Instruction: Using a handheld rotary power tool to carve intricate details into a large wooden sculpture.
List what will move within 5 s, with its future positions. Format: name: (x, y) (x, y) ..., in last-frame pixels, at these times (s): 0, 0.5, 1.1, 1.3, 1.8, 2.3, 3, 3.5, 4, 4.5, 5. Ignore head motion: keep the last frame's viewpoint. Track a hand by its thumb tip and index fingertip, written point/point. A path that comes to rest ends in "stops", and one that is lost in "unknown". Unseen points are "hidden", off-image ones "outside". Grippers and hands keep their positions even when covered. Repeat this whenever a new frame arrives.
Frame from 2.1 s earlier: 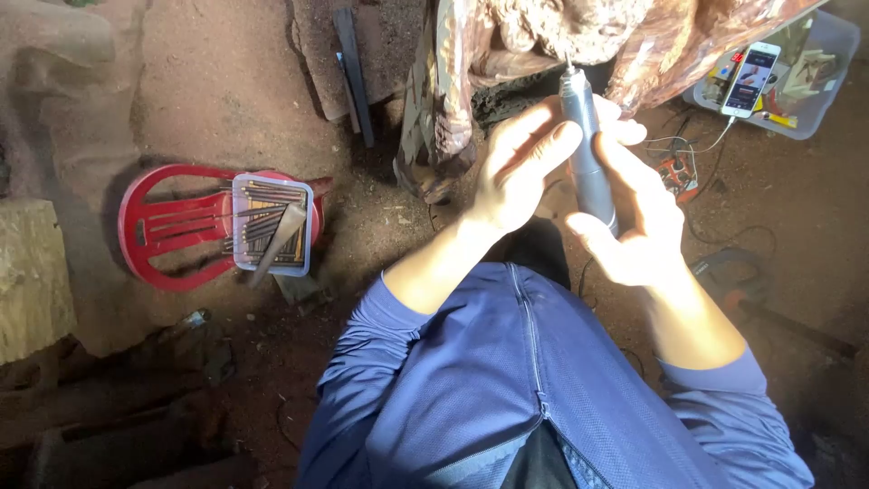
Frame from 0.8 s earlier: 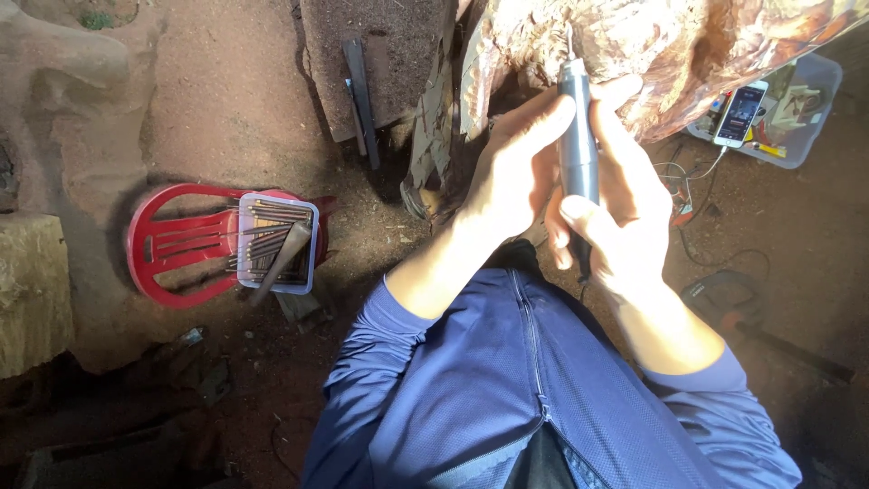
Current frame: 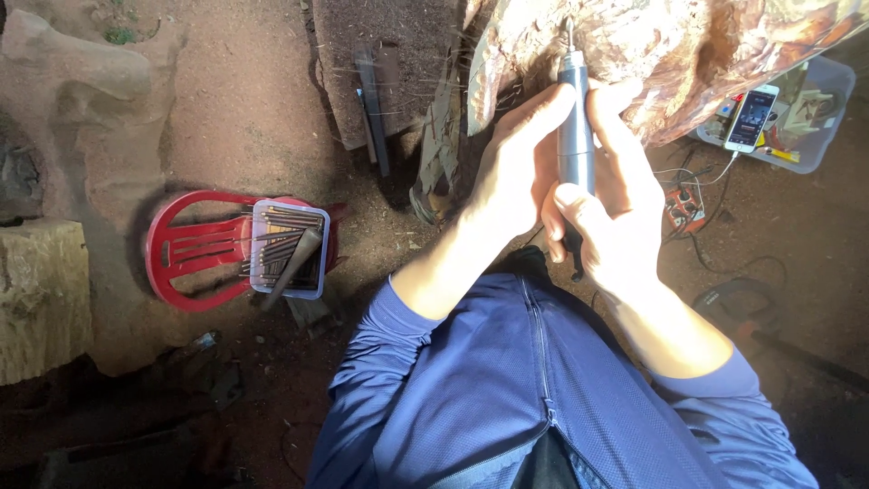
left hand: (564, 94)/(599, 88) (566, 80)/(594, 81) (562, 87)/(595, 85) (570, 78)/(601, 82) (578, 72)/(604, 82) (567, 80)/(608, 77) (568, 90)/(605, 84) (579, 86)/(622, 83) (576, 88)/(622, 83) (567, 100)/(605, 89) (567, 104)/(608, 93)
right hand: (563, 187)/(599, 98) (554, 181)/(597, 87) (558, 184)/(593, 91) (562, 178)/(608, 86) (559, 173)/(612, 78) (563, 176)/(601, 77) (562, 184)/(599, 91) (572, 185)/(617, 91) (569, 187)/(618, 91) (566, 188)/(603, 97) (570, 189)/(605, 104)

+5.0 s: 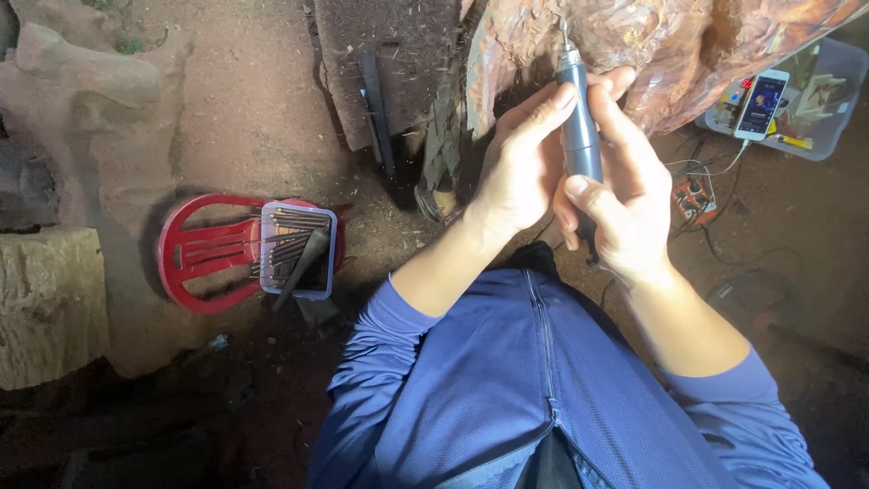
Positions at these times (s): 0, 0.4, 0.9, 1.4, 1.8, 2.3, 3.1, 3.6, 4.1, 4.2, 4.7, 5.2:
gray handheld rotary carving tool: (580, 136) (583, 138) (583, 134) (583, 131) (576, 133) (605, 135) (609, 141) (602, 141) (596, 136) (595, 140) (606, 143) (616, 144)
left hand: (565, 93)/(606, 80) (571, 96)/(609, 83) (574, 89)/(617, 79) (573, 83)/(614, 74) (566, 88)/(608, 80) (599, 88)/(639, 71) (601, 100)/(642, 81) (587, 102)/(629, 88) (576, 100)/(619, 85) (575, 103)/(617, 87) (586, 107)/(629, 92) (601, 109)/(634, 82)
right hand: (570, 178)/(602, 91) (573, 179)/(604, 94) (571, 180)/(610, 88) (569, 177)/(609, 85) (566, 180)/(601, 90) (590, 183)/(639, 90) (595, 189)/(640, 102) (595, 186)/(625, 101) (591, 180)/(613, 97) (589, 182)/(610, 100) (604, 185)/(622, 103) (612, 188)/(636, 104)

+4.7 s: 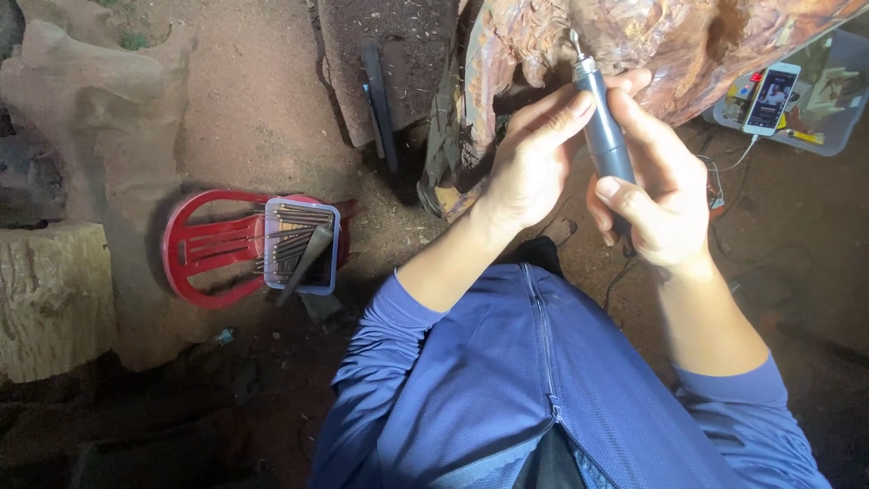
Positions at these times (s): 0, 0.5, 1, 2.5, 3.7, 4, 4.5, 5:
gray handheld rotary carving tool: (606, 139) (616, 140) (616, 136) (610, 136) (616, 144) stops
left hand: (586, 101)/(629, 86) (600, 103)/(635, 75) (600, 100)/(636, 77) (590, 100)/(631, 83) (596, 106)/(637, 79) stops
right hand: (604, 181)/(622, 97) (612, 185)/(637, 99) (611, 182)/(639, 96) (607, 179)/(625, 97) (613, 186)/(627, 103) stops

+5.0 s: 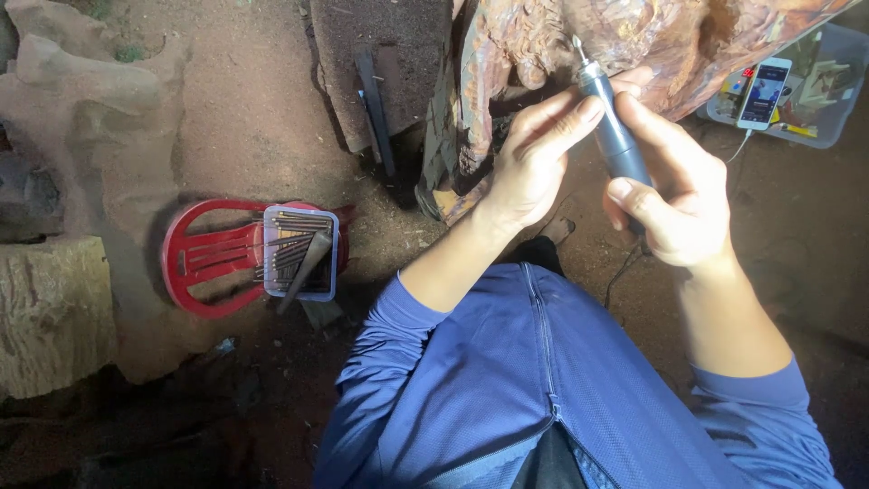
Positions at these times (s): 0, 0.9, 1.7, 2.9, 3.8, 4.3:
gray handheld rotary carving tool: (615, 144) (616, 176) (676, 217) (699, 228) (570, 152) (562, 147)
left hand: (597, 106)/(634, 77) (616, 149)/(652, 122) (665, 200)/(692, 168) (702, 213)/(717, 188) (544, 120)/(578, 104) (540, 119)/(575, 102)
right hand: (616, 183)/(627, 104) (609, 218)/(631, 151) (678, 245)/(676, 184) (694, 258)/(695, 189) (559, 191)/(569, 119) (554, 184)/(570, 114)

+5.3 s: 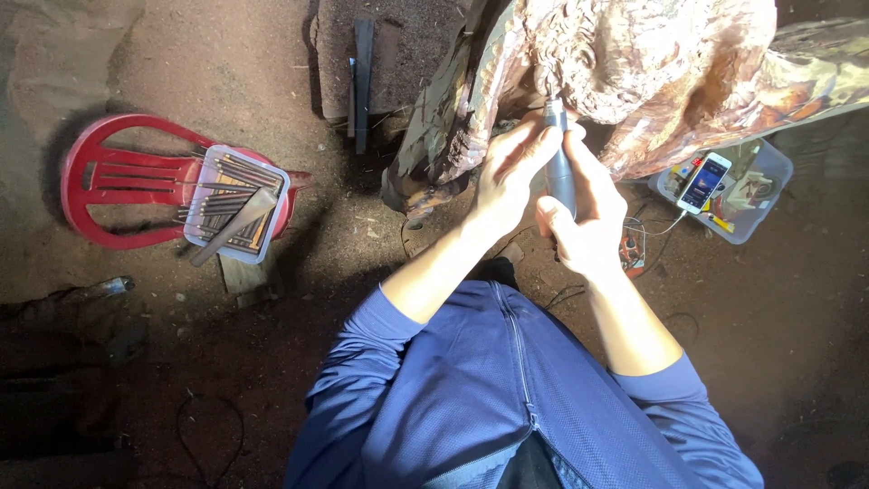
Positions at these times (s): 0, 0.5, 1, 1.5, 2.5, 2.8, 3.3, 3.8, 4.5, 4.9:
left hand: (559, 120)/(581, 114) (552, 136)/(580, 125) (553, 138)/(577, 120) (555, 140)/(580, 123) (557, 132)/(582, 122) (557, 131)/(584, 123) (559, 120)/(585, 107) stops
right hand: (541, 197)/(571, 129) (543, 200)/(572, 135) (546, 196)/(577, 129) (546, 195)/(574, 136) (545, 195)/(578, 133) (547, 197)/(583, 129) (551, 192)/(585, 123) (552, 194)/(587, 124) (550, 190)/(588, 113) (549, 196)/(587, 115)

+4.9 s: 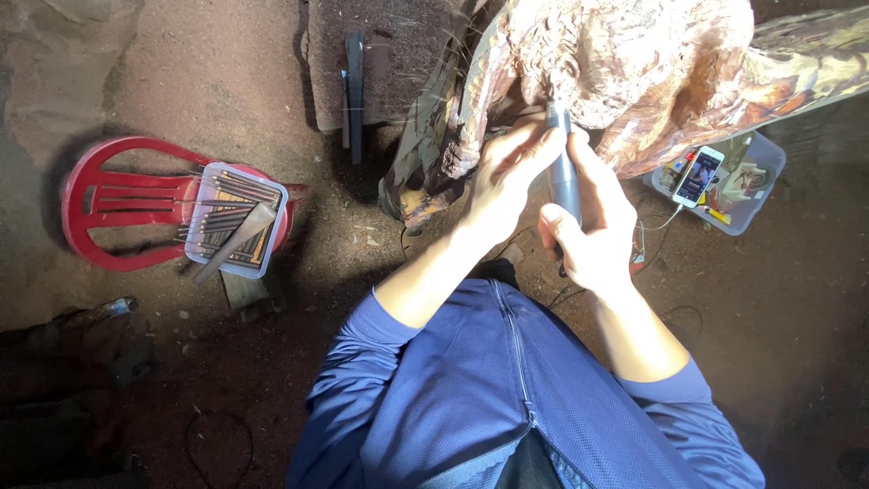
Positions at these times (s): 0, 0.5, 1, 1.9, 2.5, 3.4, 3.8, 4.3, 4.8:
gray handheld rotary carving tool: (562, 167) (565, 170) (573, 182) (560, 200) (558, 213) (546, 177) (556, 173) (552, 153) (545, 150)
left hand: (547, 129)/(575, 120) (557, 128)/(590, 118) (570, 139)/(597, 137) (568, 164)/(593, 152) (567, 183)/(590, 183) (529, 136)/(556, 127) (543, 135)/(568, 133) (547, 127)/(573, 121) (539, 120)/(560, 124)
right hand: (542, 204)/(574, 124) (548, 215)/(580, 128) (552, 226)/(590, 139) (539, 233)/(561, 180) (540, 235)/(562, 188) (537, 209)/(551, 143) (543, 206)/(564, 137) (540, 190)/(557, 121) (539, 186)/(552, 116)

